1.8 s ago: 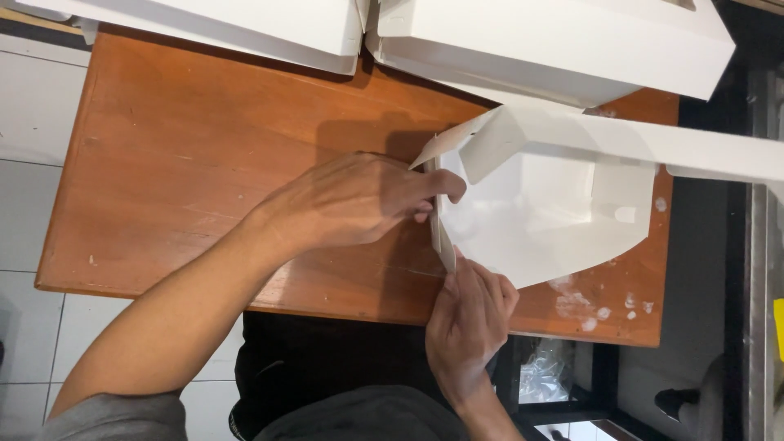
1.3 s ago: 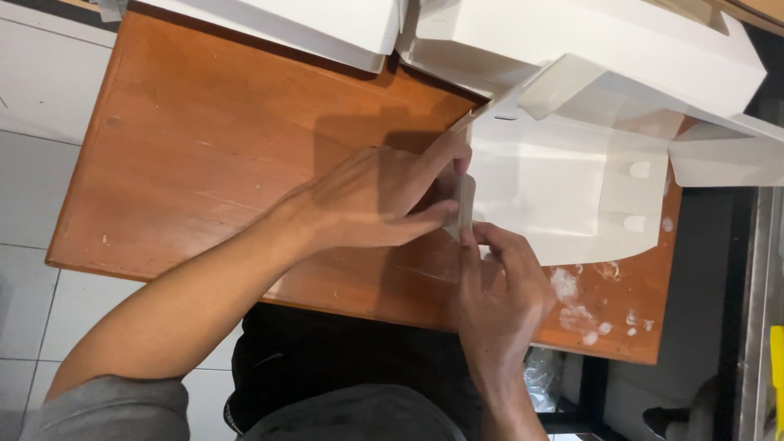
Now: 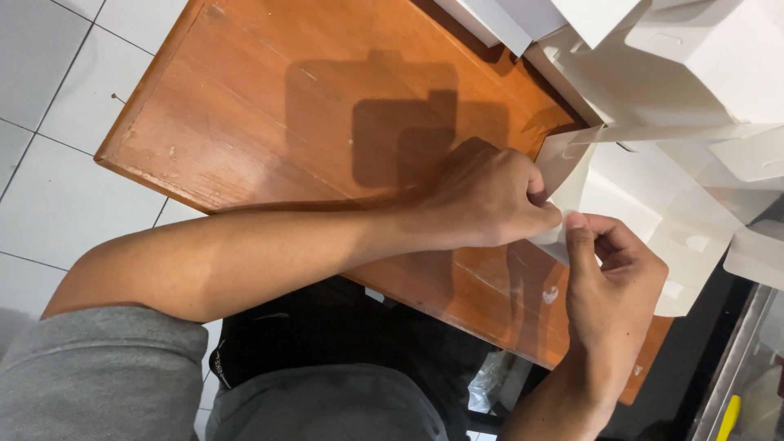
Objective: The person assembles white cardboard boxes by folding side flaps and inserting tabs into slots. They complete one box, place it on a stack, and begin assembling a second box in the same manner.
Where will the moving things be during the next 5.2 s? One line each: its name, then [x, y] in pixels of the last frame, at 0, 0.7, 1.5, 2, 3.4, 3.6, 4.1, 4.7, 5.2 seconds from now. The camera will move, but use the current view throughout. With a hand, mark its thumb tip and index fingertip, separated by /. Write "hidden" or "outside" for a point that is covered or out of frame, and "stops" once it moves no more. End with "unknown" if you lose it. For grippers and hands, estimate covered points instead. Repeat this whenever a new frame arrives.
white windowed cardboard box: [655, 196] [663, 202] [653, 202] [660, 195] [695, 230] [698, 239] [696, 242] [695, 239] [691, 236]
left hand: [550, 216]/[504, 218] [553, 222]/[508, 216] [561, 218]/[532, 229] [571, 200]/[545, 212] [584, 228]/[557, 217] [586, 225]/[560, 218] [575, 204]/[550, 207] [560, 201]/[555, 201] [547, 193]/[543, 195]
right hand: [576, 216]/[562, 226] [582, 216]/[567, 228] [569, 225]/[571, 237] [558, 217]/[569, 231] [567, 222]/[558, 229] [570, 218]/[560, 226] [563, 208]/[546, 221] [561, 222]/[545, 219] [649, 272]/[642, 273]

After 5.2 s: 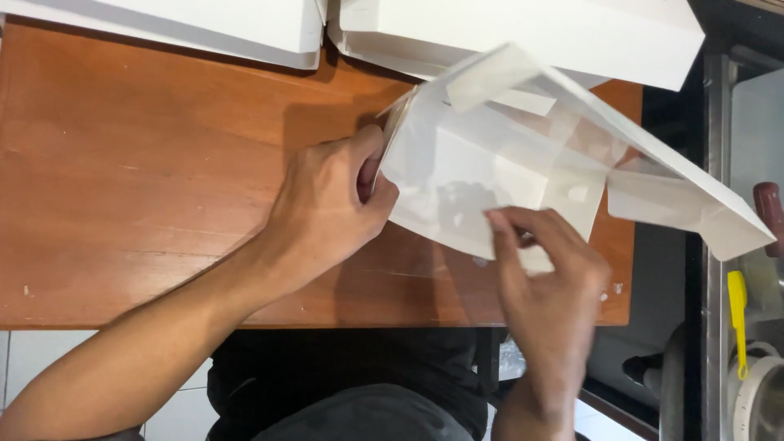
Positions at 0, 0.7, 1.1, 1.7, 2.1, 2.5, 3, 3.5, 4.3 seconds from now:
white windowed cardboard box: [514, 165] [511, 164] [516, 155] [503, 186] [493, 196] [504, 202] [514, 210] [610, 267] [427, 226]
left hand: [376, 180]/[363, 186] [394, 150]/[353, 188] [390, 140]/[382, 74] [380, 158]/[403, 131] [360, 153]/[408, 127] [380, 147]/[413, 87] [395, 165]/[416, 95] [470, 332]/[483, 134] [319, 336]/[242, 206]
right hand: [490, 217]/[486, 220] [609, 255]/[622, 217] [659, 199]/[725, 160] [638, 212]/[697, 170] [633, 212]/[647, 191] [584, 269]/[628, 221] [579, 306]/[610, 235] [632, 298]/[716, 238] outside

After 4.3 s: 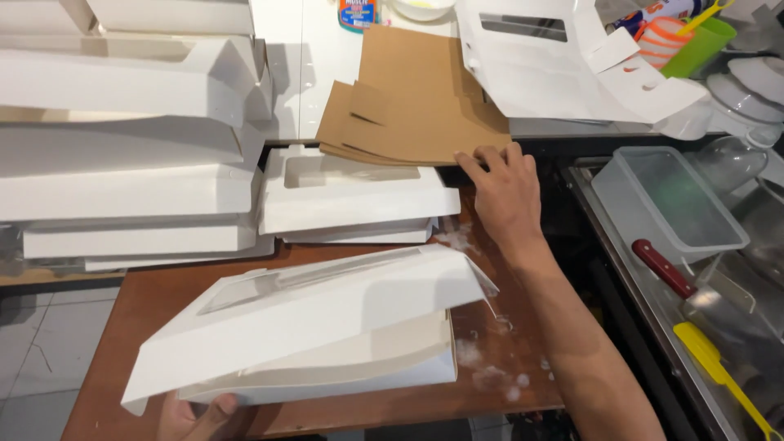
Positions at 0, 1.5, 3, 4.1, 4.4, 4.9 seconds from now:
white windowed cardboard box: [318, 325] [400, 268] [352, 175] [384, 154] stops
white windowed cardboard box: [551, 61] [551, 61] [551, 61] [545, 65] [580, 44] outside
stack of brown cardboard sheets: [416, 98] [396, 74] stops
left hand: [230, 389]/[210, 333] [243, 335]/[236, 293] [336, 250]/[320, 208] [363, 278]/[368, 248] [384, 284]/[398, 252] [372, 332]/[388, 306]
right hand: [494, 168]/[462, 154] [471, 153]/[459, 127] [466, 219]/[466, 189] [577, 122]/[566, 99] [614, 82]/[598, 59] outside

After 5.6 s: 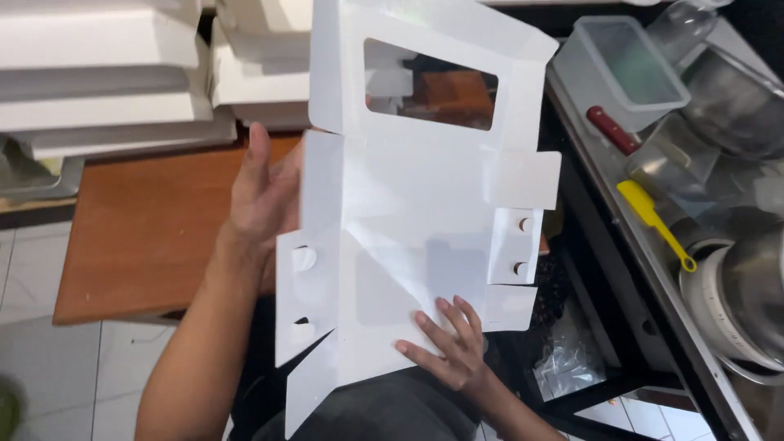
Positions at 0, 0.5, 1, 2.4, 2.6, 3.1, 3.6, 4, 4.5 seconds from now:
white windowed cardboard box: [416, 202] [348, 285] [309, 242] [307, 208] [312, 204] [293, 188] [306, 202] [301, 209] [314, 209]
left hand: [264, 134]/[364, 138] [258, 246]/[280, 195] [228, 198]/[232, 184] [236, 152]/[237, 140] [223, 141]/[237, 136] [188, 143]/[181, 136] [241, 189]/[247, 189] [249, 197]/[217, 208] [243, 200]/[250, 197]
right hand: [401, 338]/[399, 339] [378, 371]/[352, 368] [356, 324]/[320, 318] [409, 163]/[415, 166] [406, 169]/[409, 169] [393, 182]/[403, 179] [389, 185]/[394, 175] [411, 185]/[408, 170] [429, 188]/[419, 168]

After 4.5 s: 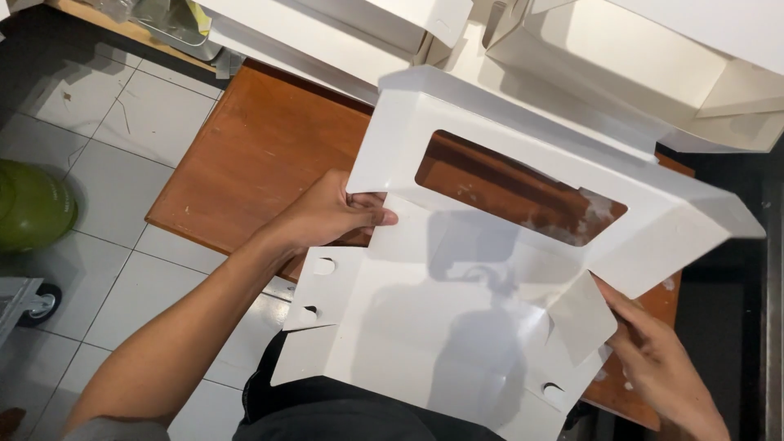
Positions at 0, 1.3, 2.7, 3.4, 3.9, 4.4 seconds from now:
white windowed cardboard box: [466, 276] [457, 269] [478, 249] [460, 272] [476, 280] [482, 286]
left hand: [395, 221]/[399, 214] [405, 212]/[354, 211] [580, 258]/[575, 249] [560, 303]/[560, 291] [578, 303]/[572, 293] [566, 304]/[563, 305]
right hand: [598, 317]/[590, 276] [547, 298]/[546, 306] [585, 260]/[572, 270] [577, 307]/[565, 309] [574, 299]/[564, 289] [571, 290]/[561, 294]

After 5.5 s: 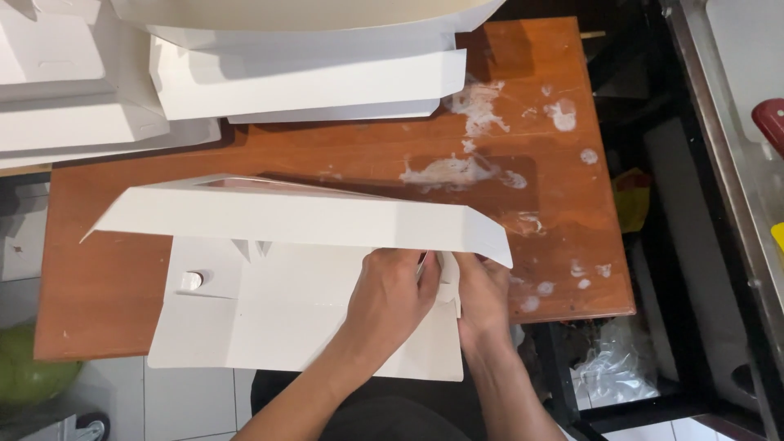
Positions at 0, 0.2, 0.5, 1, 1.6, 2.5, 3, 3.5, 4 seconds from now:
white windowed cardboard box: [312, 276] [317, 267] [317, 262] [324, 248] [329, 247] [311, 240] [315, 233] [316, 241] [327, 244]
left hand: [429, 256]/[431, 260] [428, 248]/[431, 238] [424, 251]/[426, 246] [421, 249]/[417, 239] [430, 262]/[428, 219] [422, 241]/[424, 236] [419, 242]/[424, 246] [416, 220]/[421, 220] [416, 232]/[422, 225]
right hand: [443, 229]/[440, 234] [433, 230]/[438, 232] [430, 235]/[435, 235] [436, 232]/[434, 224] [446, 231]/[440, 221] [446, 241]/[430, 226] [442, 241]/[428, 233] [429, 250]/[433, 239] [439, 229]/[441, 233]

